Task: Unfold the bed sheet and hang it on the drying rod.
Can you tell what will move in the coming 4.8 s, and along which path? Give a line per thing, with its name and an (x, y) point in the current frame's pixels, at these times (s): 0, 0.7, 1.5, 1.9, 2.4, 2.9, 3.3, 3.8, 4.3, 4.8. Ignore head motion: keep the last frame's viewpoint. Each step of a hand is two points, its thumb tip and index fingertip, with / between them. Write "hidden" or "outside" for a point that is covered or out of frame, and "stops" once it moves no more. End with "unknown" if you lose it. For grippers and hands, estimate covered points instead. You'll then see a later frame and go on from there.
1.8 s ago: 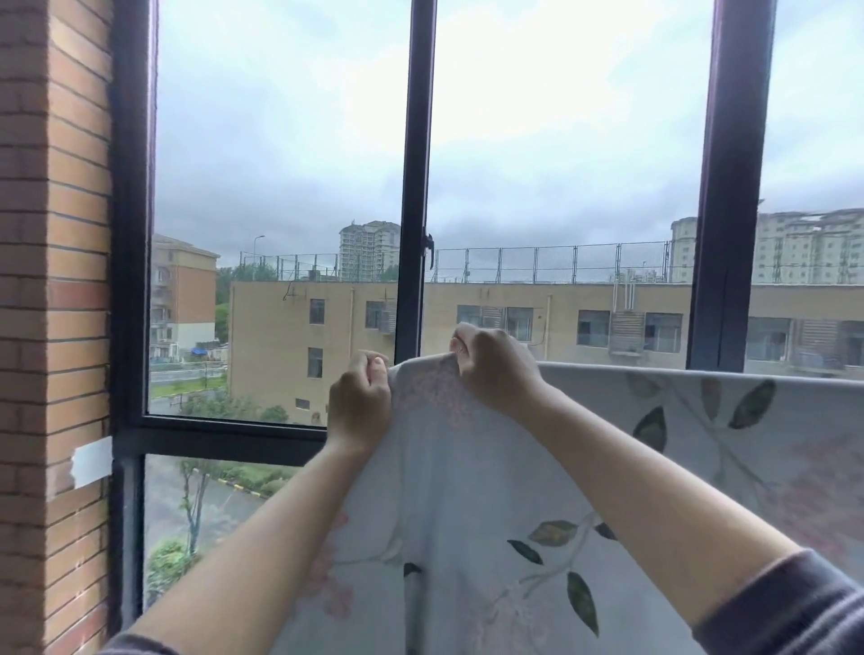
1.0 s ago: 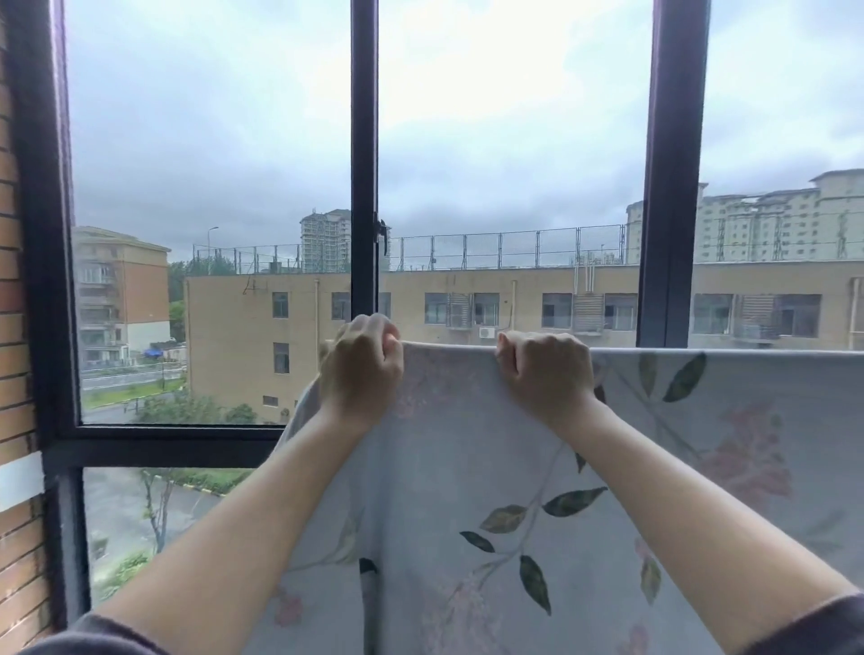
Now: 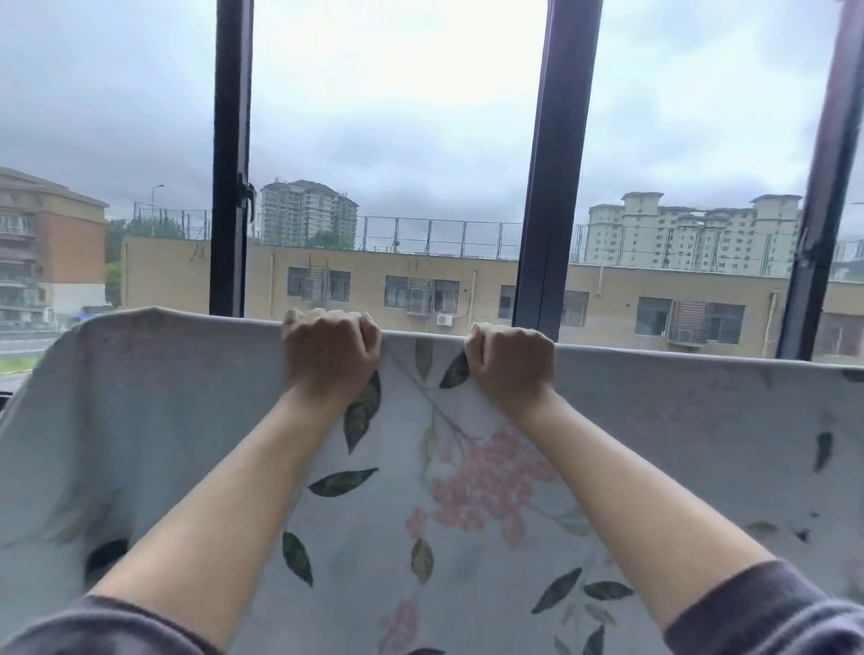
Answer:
white floral bed sheet: (486, 500) (572, 503) (652, 500) (755, 518) (787, 522) (778, 531) (794, 526) (861, 521) outside outside
left hand: (363, 313)/(353, 350) (428, 323)/(424, 353) (574, 338)/(559, 363) (735, 354)/(720, 375) (808, 370)/(776, 374) (738, 351)/(724, 374) (813, 360)/(778, 375) (841, 363)/(809, 380) outside outside
right hand: (479, 323)/(486, 356) (656, 340)/(655, 370) (756, 349)/(754, 375) (798, 358)/(786, 372) outside outside/(861, 380) outside outside outside outside

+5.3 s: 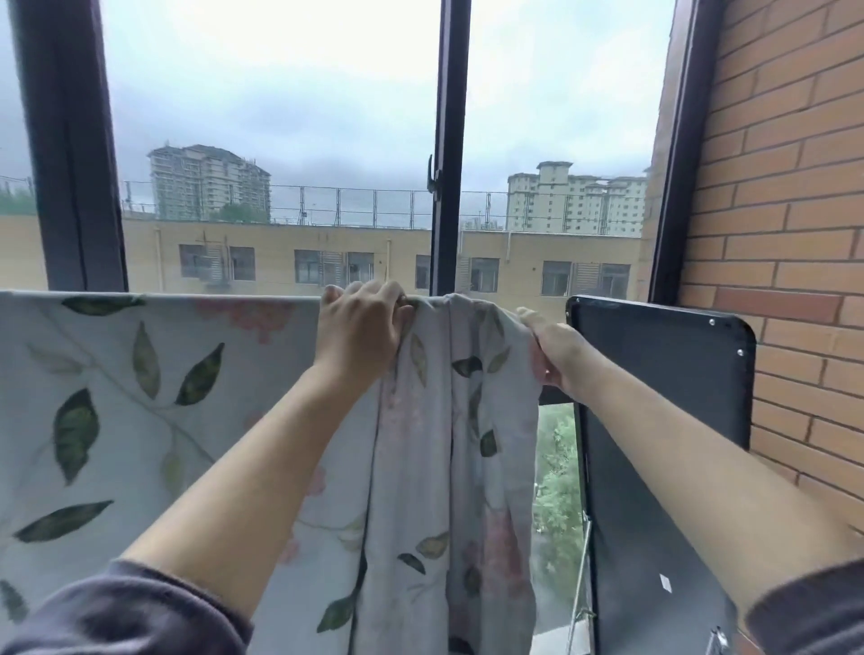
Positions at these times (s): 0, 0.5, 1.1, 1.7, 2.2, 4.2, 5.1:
white floral bed sheet: (317, 479) (320, 492) (325, 491) (339, 497) (334, 484) (379, 473) (387, 479)
left hand: (406, 303)/(395, 304) (400, 303)/(389, 303) (401, 303)/(390, 303) (402, 302)/(392, 304) (395, 302)/(384, 304) (373, 290)/(365, 303) (390, 293)/(390, 300)
right hand: (515, 314)/(505, 339) (547, 319)/(545, 324) (537, 374)/(537, 386) (529, 363)/(536, 386) (550, 358)/(559, 371) (645, 357)/(649, 358) (665, 374)/(653, 376)

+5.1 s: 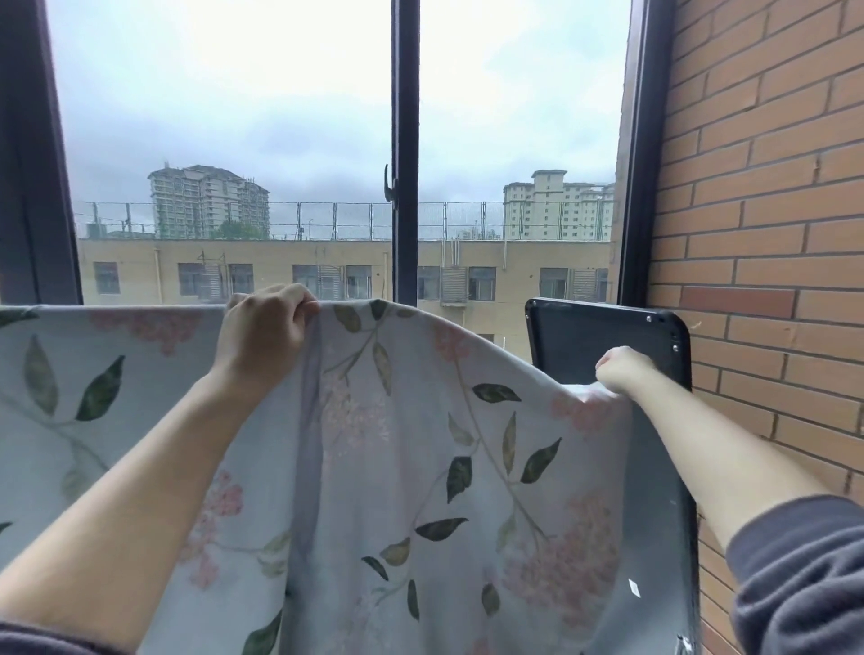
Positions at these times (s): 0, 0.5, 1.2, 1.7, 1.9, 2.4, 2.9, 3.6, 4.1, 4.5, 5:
white floral bed sheet: (311, 486) (241, 491) (232, 495) (174, 502) (141, 511) (118, 510) (249, 476) (274, 487) (207, 505) (102, 506) outside
left hand: (307, 299)/(308, 306) (277, 287)/(281, 297) (273, 297)/(274, 303) (178, 298)/(172, 315) (153, 299)/(142, 321) (113, 300)/(97, 323) (326, 307)/(316, 314) (312, 303)/(300, 312) (275, 304)/(271, 316) (50, 307)/(44, 330) outside
right hand: (604, 372)/(594, 375) (381, 314)/(371, 316) (392, 317)/(382, 316) (312, 305)/(331, 319) (285, 296)/(313, 323) (381, 331)/(394, 301) (452, 363)/(450, 367) (524, 303)/(511, 301) (340, 290)/(348, 312) (330, 288)/(345, 319) (153, 300)/(175, 336)

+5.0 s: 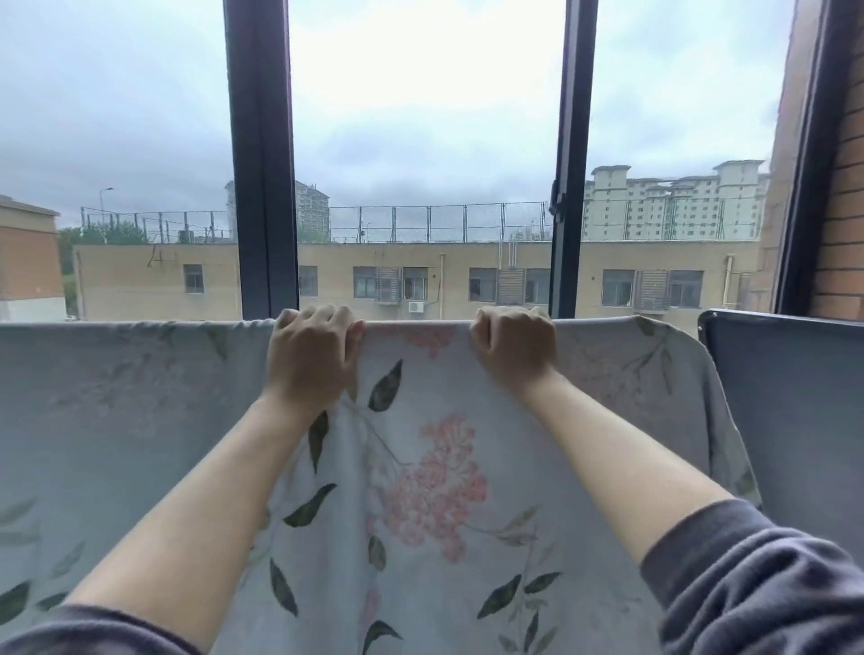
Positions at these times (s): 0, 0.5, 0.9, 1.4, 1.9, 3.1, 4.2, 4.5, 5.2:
white floral bed sheet: (371, 486) (339, 499) (357, 495) (367, 491) (282, 485) (132, 512) (16, 523) outside outside
left hand: (358, 322)/(340, 341) (256, 317)/(247, 338) (266, 315)/(269, 326) (265, 299)/(272, 304) (166, 308)/(171, 328) (14, 307)/(30, 325) outside outside outside
right hand: (483, 314)/(489, 344) (476, 310)/(478, 339) (397, 311)/(412, 336) (398, 313)/(412, 330) (359, 312)/(379, 330) (159, 304)/(200, 330) (44, 301)/(100, 328) (46, 301)/(99, 332) outside

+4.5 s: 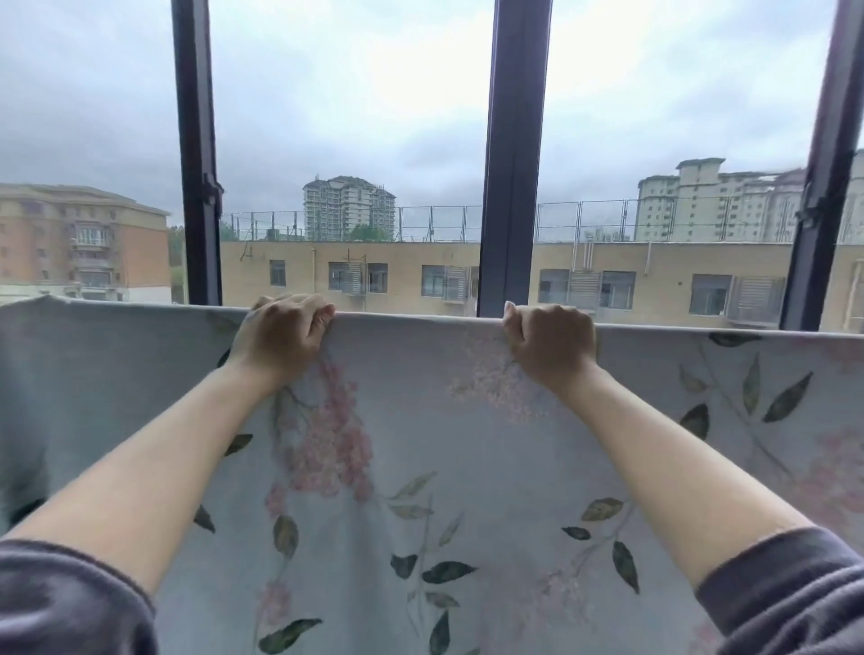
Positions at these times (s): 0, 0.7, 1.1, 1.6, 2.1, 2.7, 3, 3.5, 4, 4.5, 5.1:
white floral bed sheet: (439, 493) (405, 486) (406, 480) (362, 481) (332, 483) (319, 479) (301, 478) (254, 482) (239, 487) (267, 484) (241, 491)
left hand: (328, 302)/(323, 313) (262, 300)/(258, 324) (227, 294)/(224, 318) (223, 299)/(226, 312) (95, 293)/(108, 299) (85, 289)/(99, 300) outside outside outside outside outside
right hand: (508, 302)/(521, 330) (423, 302)/(439, 337) (417, 295)/(433, 326) (298, 298)/(316, 316) (284, 297)/(305, 328) (162, 291)/(198, 313) (178, 293)/(214, 324) (165, 295)/(193, 320) (126, 296)/(163, 321) (136, 296)/(162, 318) (80, 309)/(110, 313)

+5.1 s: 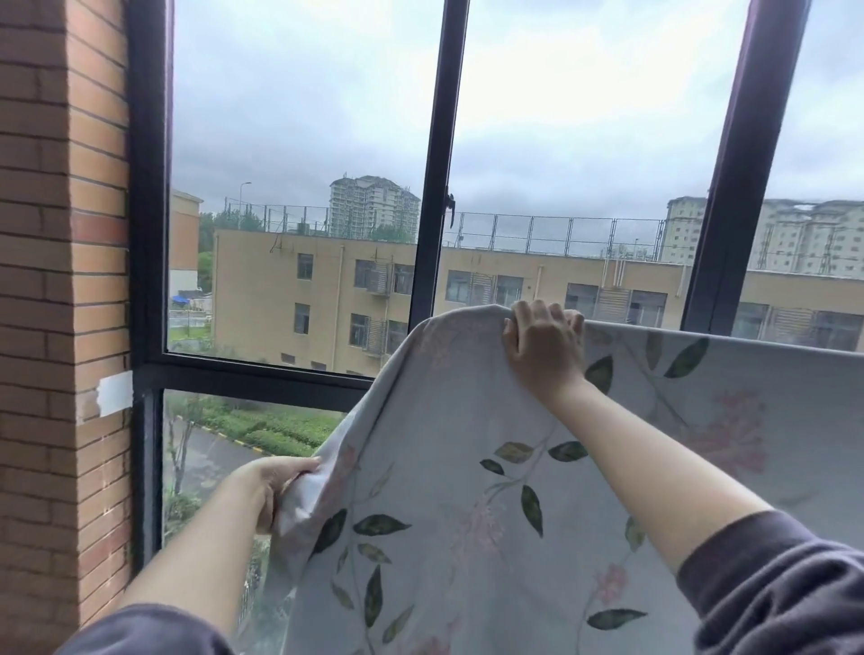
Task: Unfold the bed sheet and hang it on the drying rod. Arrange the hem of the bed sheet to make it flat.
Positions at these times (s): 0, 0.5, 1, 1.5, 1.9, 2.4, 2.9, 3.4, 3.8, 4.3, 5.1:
white floral bed sheet: (560, 493) (480, 471) (478, 463) (477, 451) (490, 466) (582, 516) (631, 553) (535, 512) stops
left hand: (330, 462)/(326, 500) (204, 285)/(207, 289) (181, 275)/(174, 267) (149, 248)/(129, 243) (180, 295)/(174, 289) (349, 459)/(353, 429) outside outside outside outside outside
right hand: (511, 319)/(518, 323) (476, 317)/(482, 303) (481, 316)/(489, 313) (477, 317)/(493, 312) (478, 329)/(493, 299) (463, 482)/(454, 436) outside/(543, 646) outside outside outside outside

